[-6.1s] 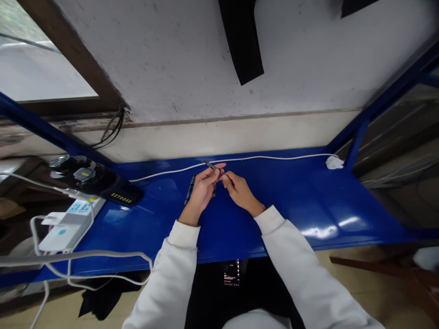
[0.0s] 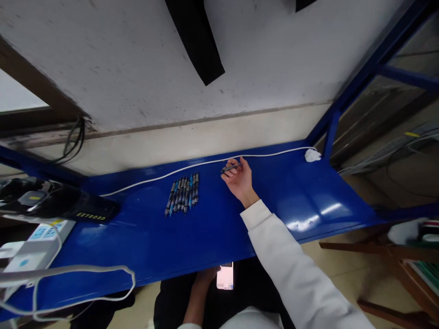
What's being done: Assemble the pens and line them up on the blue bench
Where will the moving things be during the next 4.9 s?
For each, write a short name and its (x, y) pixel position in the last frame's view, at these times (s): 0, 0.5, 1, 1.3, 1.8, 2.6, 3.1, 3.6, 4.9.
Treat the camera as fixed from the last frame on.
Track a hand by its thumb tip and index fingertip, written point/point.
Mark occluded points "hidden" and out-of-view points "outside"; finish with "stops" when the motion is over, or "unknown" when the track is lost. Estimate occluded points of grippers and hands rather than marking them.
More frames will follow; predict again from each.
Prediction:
black gel pen: (230, 168) (224, 181) (216, 187) (216, 187) (216, 187) (216, 187) (216, 187) hidden hidden
bunch of black and blue pens: (183, 194) (183, 194) (183, 194) (183, 194) (183, 194) (183, 194) (184, 193) (203, 186) (219, 181)
right hand: (239, 156)/(234, 162) (219, 185)/(216, 179) (209, 205)/(209, 191) (211, 201)/(211, 193) (212, 200)/(212, 194) (213, 198)/(212, 190) (217, 195)/(208, 190) (223, 196)/(213, 186) (238, 188)/(226, 175)

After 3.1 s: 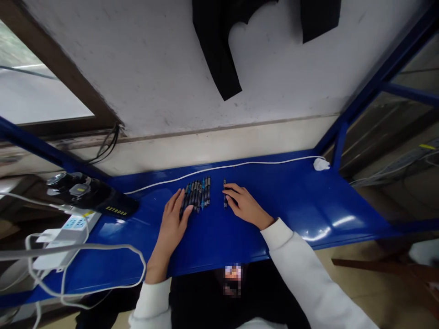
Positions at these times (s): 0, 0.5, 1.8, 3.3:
bunch of black and blue pens: (196, 195) (214, 190) (229, 186) (253, 183)
left hand: (191, 206)/(187, 192) (225, 202)/(215, 186) (238, 205)/(234, 186) (259, 199)/(259, 184)
right hand: (228, 198)/(219, 193) (233, 200)/(224, 190) (247, 193)/(236, 180) (268, 200)/(262, 184)

